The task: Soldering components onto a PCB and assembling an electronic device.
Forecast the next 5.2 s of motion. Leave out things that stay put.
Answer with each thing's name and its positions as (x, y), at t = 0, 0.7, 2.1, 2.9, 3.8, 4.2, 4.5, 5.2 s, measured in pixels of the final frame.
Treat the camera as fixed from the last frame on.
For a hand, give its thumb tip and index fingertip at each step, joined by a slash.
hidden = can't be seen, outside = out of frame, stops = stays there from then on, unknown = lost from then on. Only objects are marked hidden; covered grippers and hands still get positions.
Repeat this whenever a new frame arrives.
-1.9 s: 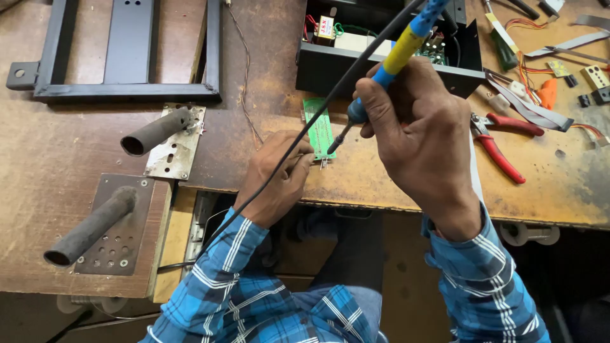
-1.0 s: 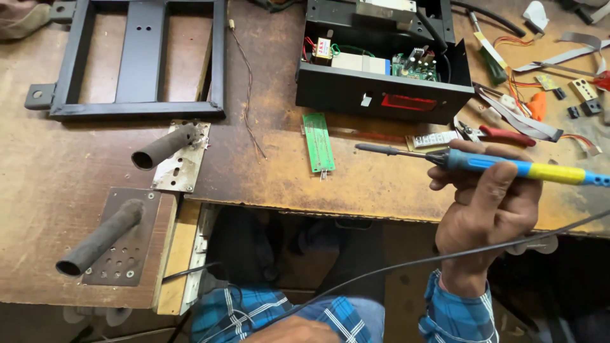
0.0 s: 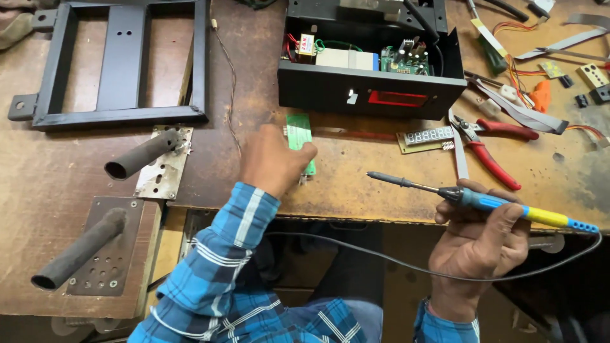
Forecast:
blue and yellow soldering iron: (484, 201) (445, 208) (390, 199) (453, 228) (447, 235) (444, 235) (441, 231) (446, 177)
small green circuit board: (301, 141) (300, 152) (309, 161) (304, 158) stops
thin twisted wire with connector: (233, 91) (233, 91) (233, 91) (233, 91) (230, 137) (237, 148) (235, 146) (237, 141)
left hand: (311, 145)/(286, 149) (295, 154)/(292, 165) (311, 158)/(306, 170) (202, 158)/(199, 157) (273, 181)/(276, 174) (297, 182)/(288, 177) (297, 181)/(284, 175) (300, 182)/(297, 176)
right hand: (517, 213)/(487, 198) (448, 222)/(464, 209) (371, 195)/(387, 201) (436, 232)/(474, 243) (427, 222)/(464, 226) (426, 224)/(461, 221) (414, 222)/(445, 212) (417, 179)/(420, 168)

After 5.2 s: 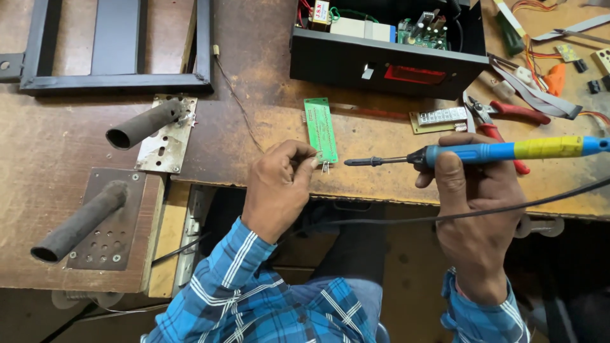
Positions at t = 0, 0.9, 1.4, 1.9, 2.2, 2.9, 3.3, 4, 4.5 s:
blue and yellow soldering iron: (474, 153) (454, 135) (435, 124) (425, 118) (423, 117) (418, 110) (420, 107) (402, 99) (420, 99)
right hand: (443, 155)/(445, 144) (414, 138)/(415, 138) (393, 136)/(403, 123) (382, 130)/(391, 121) (379, 132)/(389, 121) (374, 128)/(383, 116) (374, 129)/(383, 117) (362, 120)/(375, 109) (374, 118)/(388, 107)

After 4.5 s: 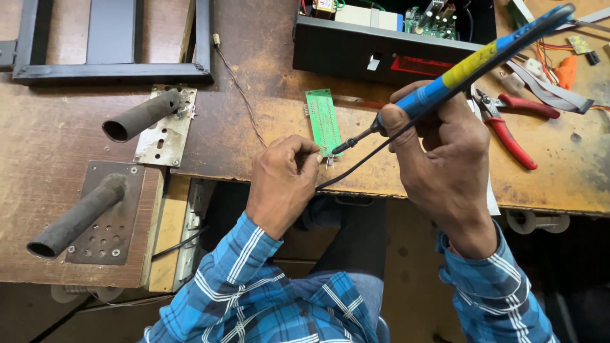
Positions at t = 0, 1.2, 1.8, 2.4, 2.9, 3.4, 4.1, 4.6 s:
blue and yellow soldering iron: (432, 93) (465, 107) (431, 101) (421, 99) (400, 90) (383, 76) (399, 76) (430, 75)
right hand: (383, 112)/(397, 100) (414, 119)/(424, 115) (382, 119)/(394, 109) (375, 121)/(390, 105) (363, 113)/(379, 98) (351, 100)/(369, 88) (363, 100)/(377, 82) (385, 93)/(399, 80)

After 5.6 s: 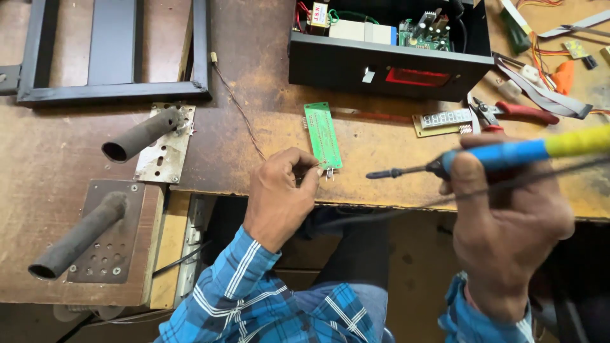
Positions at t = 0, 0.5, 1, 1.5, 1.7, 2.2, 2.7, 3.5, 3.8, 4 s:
blue and yellow soldering iron: (510, 154) (520, 188) (520, 182) (498, 152) (490, 143) (481, 136) (462, 134) (415, 165) (395, 167) (403, 167)
thin twisted wire with connector: (245, 120) (246, 119) (249, 118) (250, 119) (251, 118) (234, 104) (243, 105) (247, 111) stops
left hand: (314, 169)/(311, 166) (316, 169)/(312, 164) (320, 172)/(319, 167) (326, 168)/(322, 167) (329, 167)/(323, 166) (293, 149)/(289, 150) (302, 163)/(298, 162) (309, 167)/(307, 161) stops
right hand: (457, 152)/(468, 136) (481, 179)/(486, 170) (477, 173)/(482, 163) (457, 150)/(464, 140) (446, 145)/(450, 142) (440, 138)/(441, 134) (427, 138)/(428, 134) (425, 163)/(405, 151) (404, 165)/(388, 153) (410, 166)/(394, 156)

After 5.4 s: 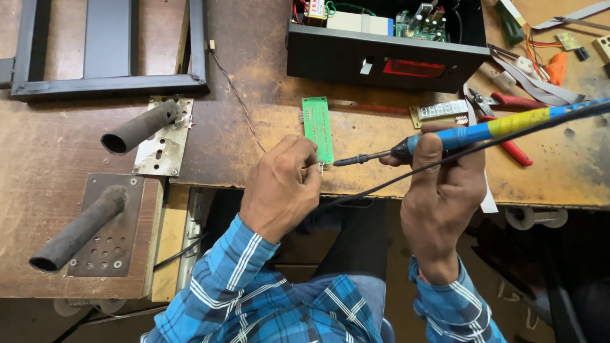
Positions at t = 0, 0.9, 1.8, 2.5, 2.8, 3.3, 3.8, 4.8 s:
blue and yellow soldering iron: (459, 137) (429, 116) (401, 97) (387, 79) (393, 73) (394, 76) (466, 90) (427, 100)
right hand: (429, 138)/(423, 137) (398, 124)/(401, 119) (365, 115)/(376, 104) (350, 102)/(363, 98) (362, 89)/(371, 90) (361, 94)/(370, 93) (432, 99)/(430, 105) (391, 112)/(395, 107)

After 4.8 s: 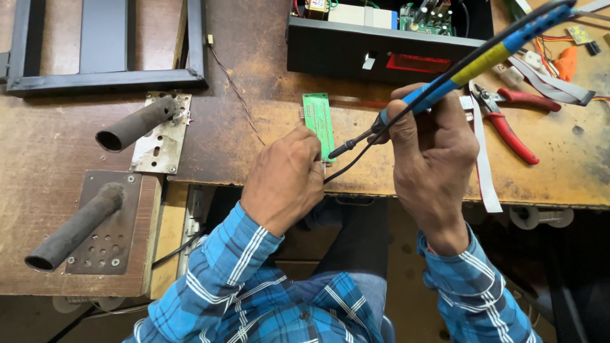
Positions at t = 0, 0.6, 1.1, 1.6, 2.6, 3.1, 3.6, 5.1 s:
blue and yellow soldering iron: (429, 95) (418, 92) (432, 99) (466, 112) (440, 105) (460, 111) (495, 116) (433, 201)
left hand: (317, 158)/(314, 159) (318, 157)/(316, 157) (320, 161)/(316, 160) (321, 160)/(317, 160) (318, 160)/(316, 161) (317, 163)/(317, 162) (317, 164)/(314, 161) (336, 147)/(322, 134)
right hand: (392, 107)/(396, 103) (380, 107)/(386, 97) (387, 118)/(398, 107) (433, 119)/(430, 115) (405, 116)/(408, 107) (424, 121)/(428, 110) (460, 117)/(448, 115) (459, 183)/(423, 169)

